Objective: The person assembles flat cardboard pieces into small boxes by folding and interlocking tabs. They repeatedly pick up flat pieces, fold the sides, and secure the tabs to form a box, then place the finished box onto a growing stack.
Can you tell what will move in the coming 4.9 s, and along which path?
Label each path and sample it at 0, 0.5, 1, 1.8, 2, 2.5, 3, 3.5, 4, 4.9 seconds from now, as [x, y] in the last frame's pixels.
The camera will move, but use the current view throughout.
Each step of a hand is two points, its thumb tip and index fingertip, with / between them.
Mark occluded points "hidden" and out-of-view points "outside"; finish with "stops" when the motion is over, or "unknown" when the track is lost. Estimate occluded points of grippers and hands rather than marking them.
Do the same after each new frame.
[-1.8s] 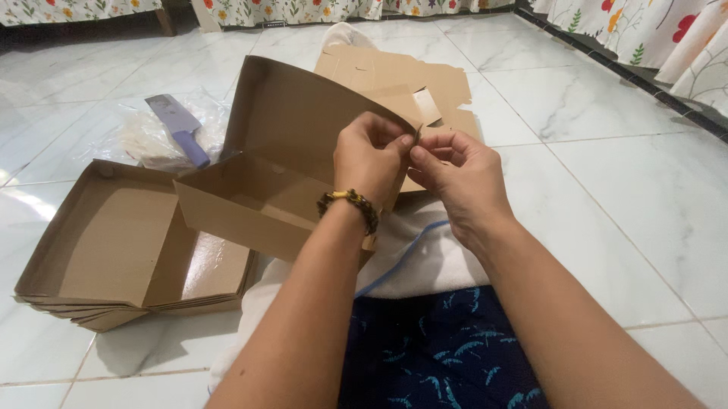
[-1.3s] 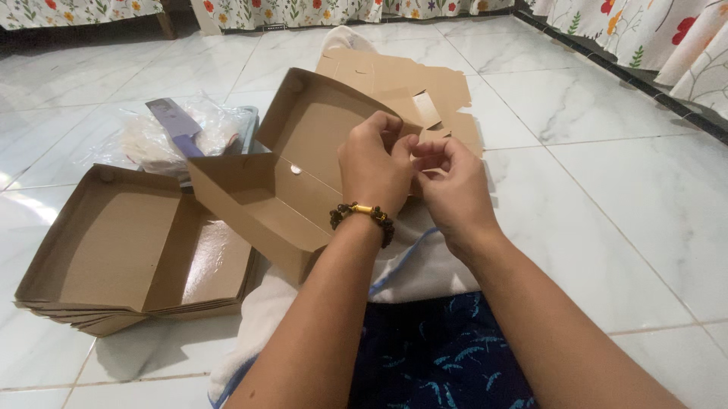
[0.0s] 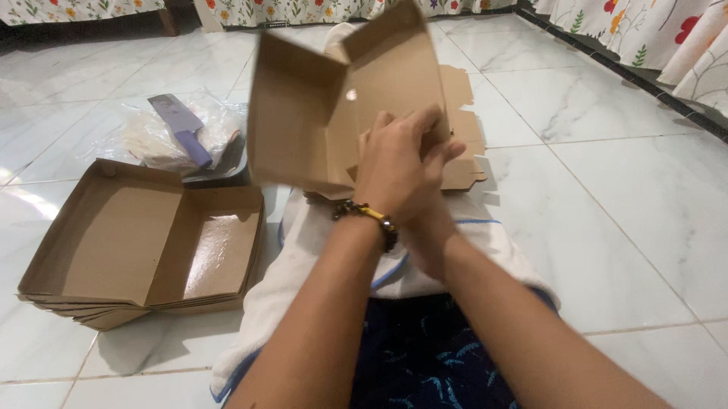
brown cardboard clamshell box: [341, 114] [389, 136] [392, 133] [366, 137] [361, 149] [346, 151] [362, 175] [376, 194] [377, 192] [359, 193]
left hand: [457, 150]/[438, 136] [421, 179]/[422, 179] [338, 113]/[276, 105] [263, 122]/[310, 104] [305, 141]/[335, 124] [265, 156]/[307, 130] [239, 118]/[239, 105] [328, 152]/[322, 145] [312, 144]/[310, 158] [290, 148]/[250, 144]
right hand: [390, 176]/[372, 171] [426, 155]/[393, 163] [459, 166]/[453, 146] [491, 162]/[475, 133] [418, 145]/[411, 133] [392, 163]/[405, 171] [406, 130]/[393, 127] [406, 134]/[382, 136] [401, 143]/[381, 140] [395, 136]/[375, 135]

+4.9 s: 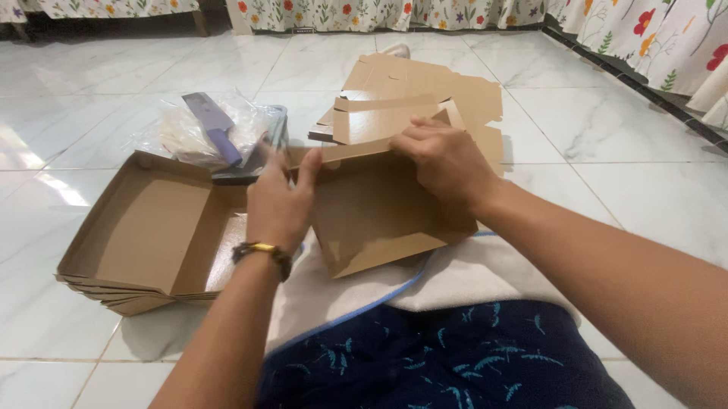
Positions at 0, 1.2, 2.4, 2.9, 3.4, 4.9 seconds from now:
brown cardboard clamshell box: [381, 202] [171, 219] [179, 232] [189, 236] stops
brown die-cut cardboard box blank: [387, 125] [387, 125] [387, 125] [387, 125] [404, 160] [412, 150]
left hand: [315, 155]/[276, 150] [154, 259]/[94, 268] [268, 259]/[253, 283] [302, 223]/[287, 219] [353, 213]/[335, 188] [369, 168]/[367, 158]
right hand: [417, 148]/[399, 146] [361, 224]/[356, 208] [365, 223]/[360, 207] [393, 219]/[385, 187] [378, 209]/[392, 206] [453, 188]/[520, 180]

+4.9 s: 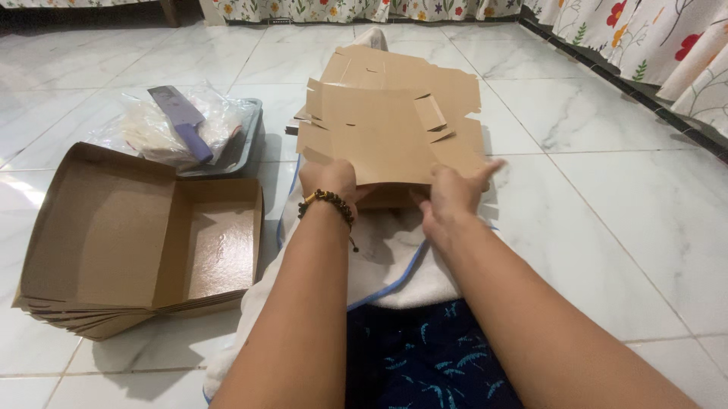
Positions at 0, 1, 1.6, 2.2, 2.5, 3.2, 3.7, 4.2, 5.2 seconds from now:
brown die-cut cardboard box blank: [381, 134] [294, 173] [355, 108] [360, 92] [387, 87] [397, 92] [386, 84] [392, 81] [435, 140]
left hand: [346, 157]/[344, 147] [363, 140]/[356, 140] [366, 143]/[364, 127] [390, 145]/[382, 138] [394, 143]/[386, 138] [407, 150]/[398, 149] [412, 141]/[405, 149] [418, 154]/[404, 161] [403, 175]/[395, 190]
right hand: [432, 176]/[499, 166] [386, 195]/[367, 158] [397, 149]/[394, 152] [395, 149]/[403, 150] [404, 147]/[407, 157] [413, 151]/[424, 155] [427, 157]/[397, 180] [442, 146]/[415, 177] [438, 156]/[420, 172]

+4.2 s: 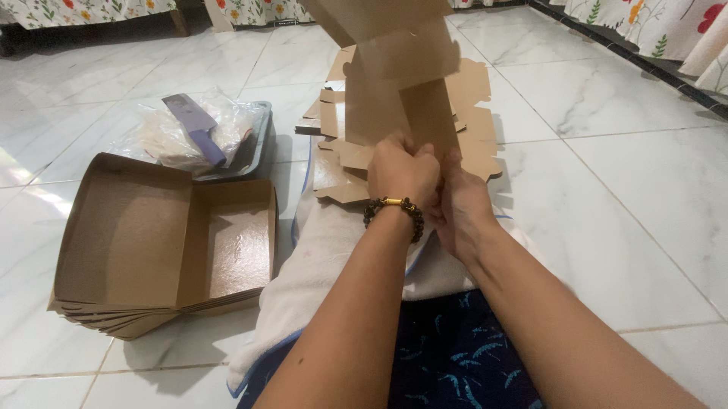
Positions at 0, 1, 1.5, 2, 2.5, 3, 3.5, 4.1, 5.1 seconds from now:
brown die-cut cardboard box blank: [400, 80] [446, 137] [402, 126] [371, 123] [367, 122] [376, 119] [381, 122] [374, 115] [373, 130]
left hand: [429, 151]/[415, 159] [415, 173]/[407, 188] [410, 169]/[409, 173] [409, 162]/[405, 165] [403, 169]/[399, 159] [408, 164]/[401, 164] [402, 161]/[396, 161] [430, 162]/[404, 179] [453, 141]/[438, 145]
right hand: [453, 142]/[426, 174] [449, 152]/[432, 169] [466, 150]/[433, 164] [421, 168]/[420, 157] [408, 171]/[422, 157] [419, 171]/[434, 165] [425, 162]/[411, 157] [441, 150]/[435, 159] [462, 150]/[442, 157]

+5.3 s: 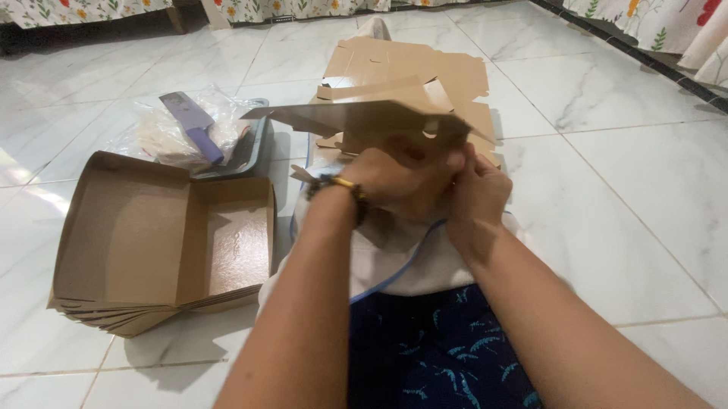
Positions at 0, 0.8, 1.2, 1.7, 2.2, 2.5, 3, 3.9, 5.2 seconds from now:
brown die-cut cardboard box blank: [375, 127] [341, 121] [329, 144] [342, 137] [356, 126] [361, 127] [343, 133] [376, 115] [380, 121]
left hand: [445, 171]/[429, 169] [378, 130]/[367, 142] [421, 111]/[397, 129] [384, 118]/[378, 144] [396, 142]/[386, 143] [399, 139]/[393, 139] [364, 131]/[364, 125] [388, 143]/[384, 137] [391, 127]/[387, 138]
right hand: [467, 144]/[447, 150] [379, 181]/[384, 140] [360, 196]/[371, 161] [374, 183]/[413, 140] [371, 188]/[408, 125] [400, 175]/[417, 132] [393, 178]/[395, 136] [406, 141]/[415, 142] [423, 137]/[435, 146]

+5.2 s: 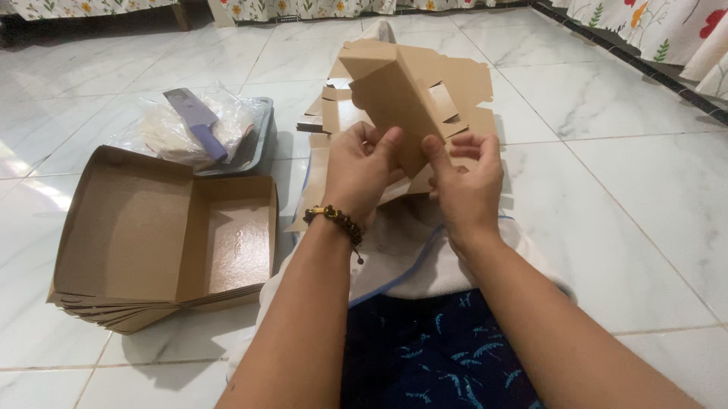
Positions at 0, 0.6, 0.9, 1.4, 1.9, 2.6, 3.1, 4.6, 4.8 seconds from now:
brown die-cut cardboard box blank: [387, 123] [395, 125] [387, 124] [352, 131] [341, 135] [332, 162] [337, 165] [330, 134] [337, 132]
left hand: [397, 129]/[394, 140] [416, 140]/[411, 148] [411, 128]/[402, 105] [375, 183]/[396, 163] [393, 174]/[399, 173] [391, 163]/[388, 154] [395, 161]/[380, 159] [393, 175]/[387, 173] [394, 174]/[389, 172]
right hand: [429, 140]/[441, 149] [445, 140]/[430, 188] [434, 142]/[423, 193] [448, 120]/[416, 157] [444, 175]/[422, 159] [412, 166]/[424, 134] [405, 168]/[427, 134] [404, 183]/[413, 186] [404, 184]/[416, 193]

